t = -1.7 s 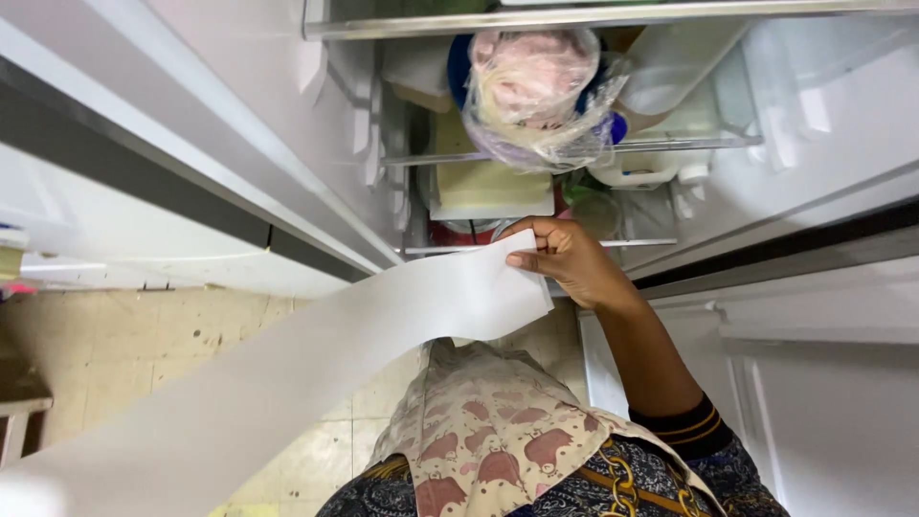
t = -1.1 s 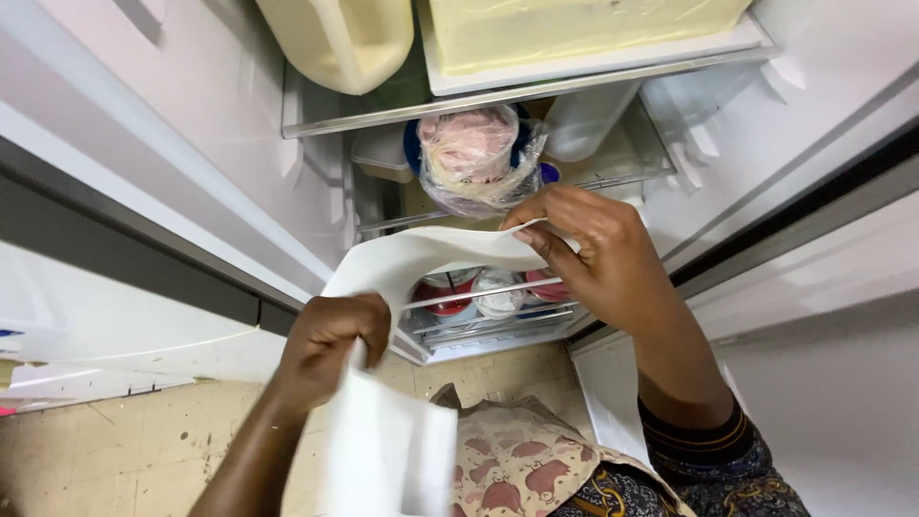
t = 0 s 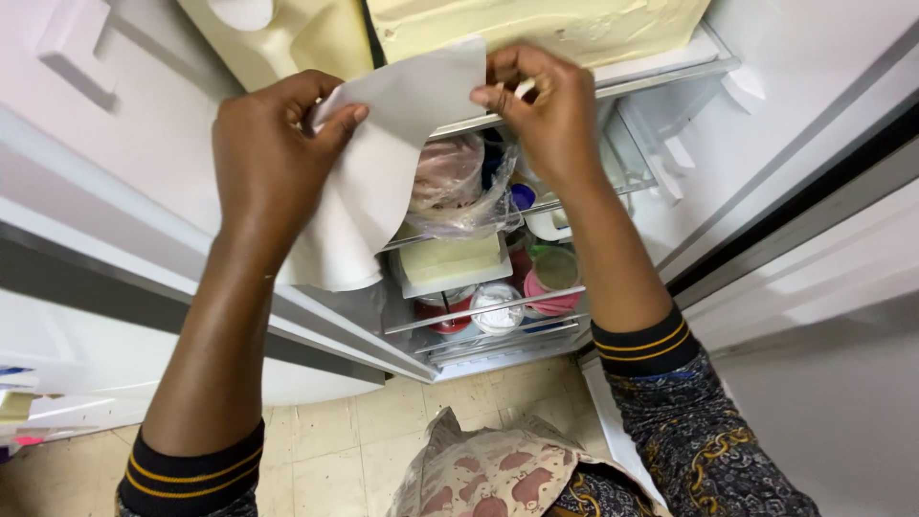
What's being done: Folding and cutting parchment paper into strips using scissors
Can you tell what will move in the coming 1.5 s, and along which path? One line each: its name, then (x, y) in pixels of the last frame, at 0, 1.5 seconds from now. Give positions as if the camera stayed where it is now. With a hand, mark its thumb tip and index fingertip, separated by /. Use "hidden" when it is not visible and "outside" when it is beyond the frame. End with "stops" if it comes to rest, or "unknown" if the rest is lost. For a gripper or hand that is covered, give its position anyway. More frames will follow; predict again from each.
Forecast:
narrow parchment paper strip: (376, 165) (403, 137)
left hand: (364, 109)/(349, 107) (393, 77)/(370, 80)
right hand: (469, 93)/(482, 76) (525, 81)/(534, 82)

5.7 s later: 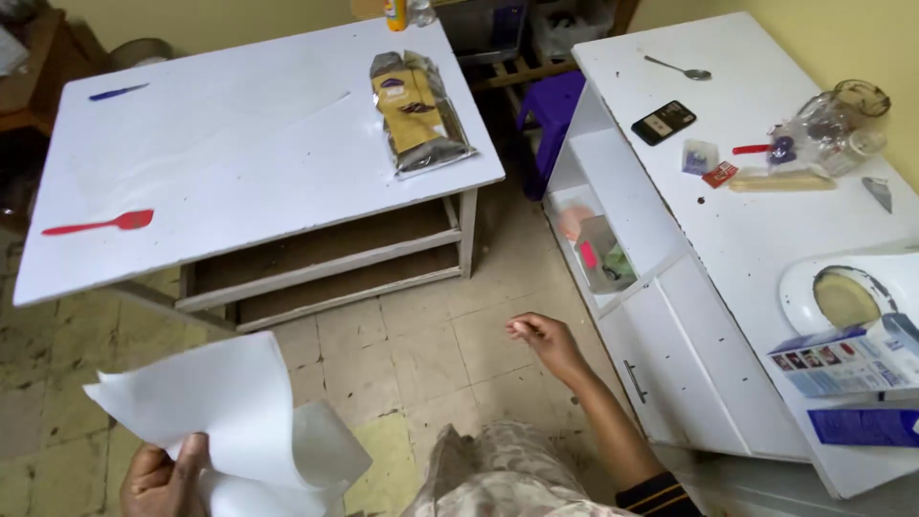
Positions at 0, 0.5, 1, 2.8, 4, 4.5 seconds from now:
narrow parchment paper strip: (230, 416) (187, 366) (153, 328) hidden (45, 37) (149, 40)
blue-handled scissors: hidden hidden hidden outside (90, 137) (90, 137)
right hand: (514, 327)/(506, 326) (439, 100)/(470, 61) (309, 76)/(312, 64) outside (27, 53)/(71, 72) (101, 41)/(112, 53)

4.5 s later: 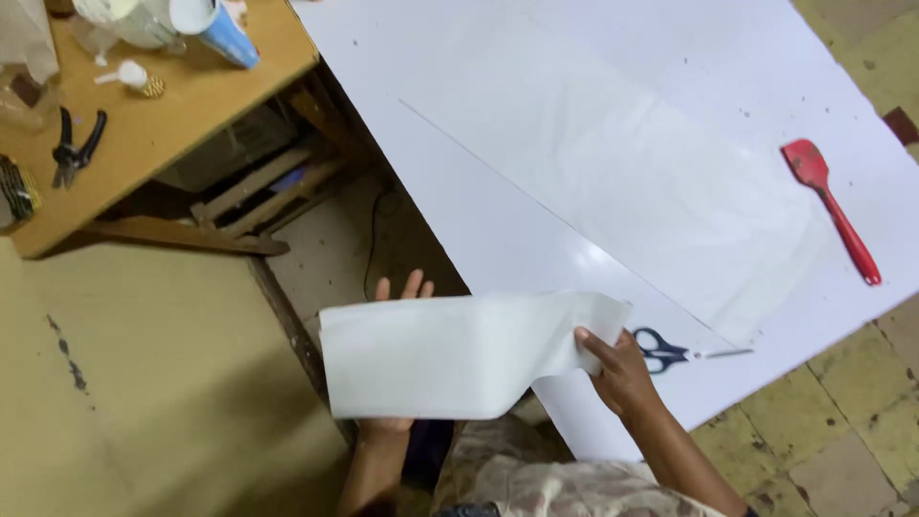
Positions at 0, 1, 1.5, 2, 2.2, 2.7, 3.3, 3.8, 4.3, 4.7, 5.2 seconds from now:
narrow parchment paper strip: (459, 352) (549, 93) outside outside stops
large parchment paper sheet: (617, 172) (617, 172) (527, 144) (490, 126) (486, 116) (481, 107) (480, 124) (485, 127) (484, 97) (482, 98) (493, 126)
blue-handled scissors: (682, 353) (682, 353) (682, 353) (682, 353) (682, 353) (682, 353) (675, 336) (672, 338) (672, 338) (672, 338) (702, 317)
small blue-handled knife: (582, 339) (582, 339) (582, 339) (582, 339) (582, 339) (673, 329) (724, 278) stops
left hand: (351, 324)/(371, 284) (434, 165)/(432, 165) outside outside (428, 144)/(480, 106) (406, 150)/(452, 121) (406, 149)/(451, 133) (408, 162)/(458, 136) (399, 136)/(444, 110) (401, 135)/(444, 108) (404, 162)/(455, 139)
right hand: (571, 318)/(572, 307) (530, 161)/(542, 144) (467, 193)/(506, 151) (422, 182)/(464, 145) (512, 261)/(546, 242) (642, 352)/(659, 350) (632, 316)/(671, 324) (499, 331)/(545, 354) (490, 310)/(527, 309) (570, 412)/(594, 420) (631, 307)/(668, 301)

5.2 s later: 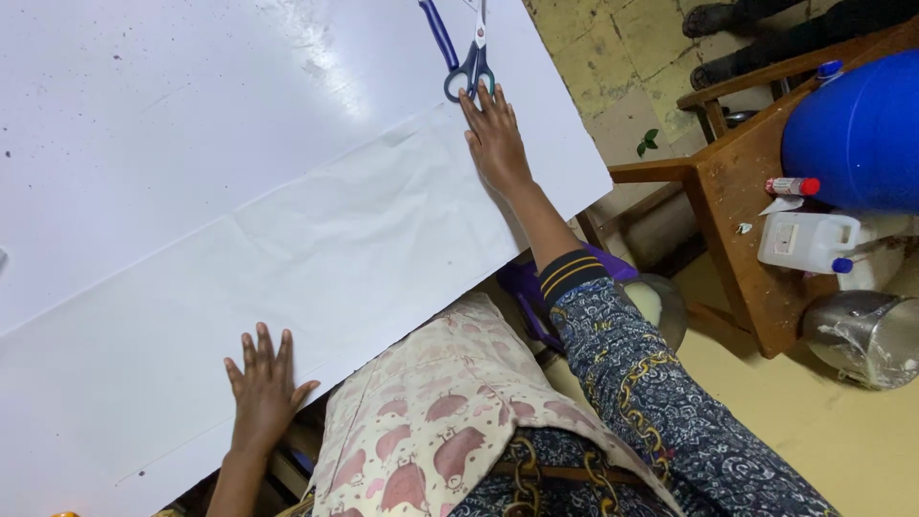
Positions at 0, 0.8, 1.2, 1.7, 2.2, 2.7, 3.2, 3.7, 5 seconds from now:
large parchment paper sheet: (266, 294) (291, 273) (310, 258) (308, 296) (312, 298) (312, 284) (308, 287) (311, 276) (322, 266)
left hand: (317, 383)/(285, 331) (409, 301)/(410, 269) (311, 373)/(270, 315) (299, 407)/(285, 364) (183, 452)/(195, 433) (136, 439)/(134, 431) (146, 431)/(140, 436) (131, 409)/(129, 422) (130, 401)/(124, 417)
right hand: (467, 128)/(462, 90) (367, 274)/(356, 224) (472, 260)/(459, 224) (530, 253)/(490, 238) (538, 211)/(535, 201) (526, 182)/(548, 190) (518, 179)/(531, 176) (512, 161)/(526, 165) (533, 144)/(540, 146)

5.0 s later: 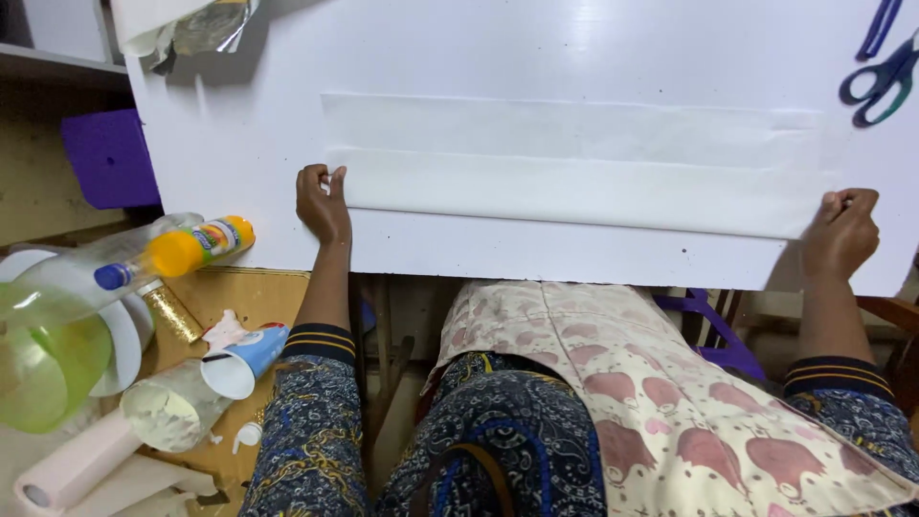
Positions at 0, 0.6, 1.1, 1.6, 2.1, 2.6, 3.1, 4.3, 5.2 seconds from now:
large parchment paper sheet: (574, 165) (543, 160) (563, 163) (563, 161) (565, 158) (571, 154) (525, 161) (537, 168) (569, 157)
left hand: (341, 167)/(330, 175) (334, 158)/(319, 162) (476, 205)/(462, 161) (473, 208)/(461, 166) (474, 208)/(463, 165) (377, 176)/(366, 134) (552, 198)/(551, 144) (594, 204)/(608, 158) (384, 210)/(415, 161)
right hand: (838, 190)/(845, 197) (834, 193)/(837, 202) (838, 190)/(842, 201) (836, 189)/(843, 196) (841, 193)/(847, 200) (846, 190)/(851, 199) (827, 198)/(824, 201) (576, 211)/(597, 154) (744, 244)/(747, 190)

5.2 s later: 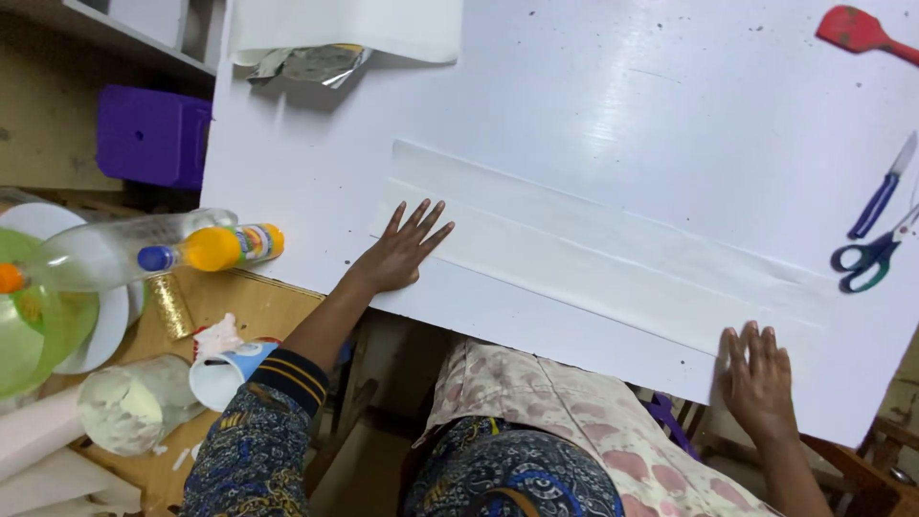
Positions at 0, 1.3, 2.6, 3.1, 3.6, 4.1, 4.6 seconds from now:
large parchment paper sheet: (589, 258) (563, 248) (565, 254) (563, 241) (526, 229) (530, 234) (556, 265)
left hand: (408, 261)/(452, 226) (398, 235)/(410, 196) (370, 241)/(358, 248) (369, 230)/(358, 232) (352, 225)/(349, 222) (331, 255)/(360, 234) (358, 243)/(367, 245)
right hand: (725, 374)/(735, 327) (681, 328)/(694, 297) (779, 345)/(787, 351) (789, 320)/(788, 344) (783, 335)/(785, 322) (770, 356)/(762, 340) (772, 355)/(773, 350)

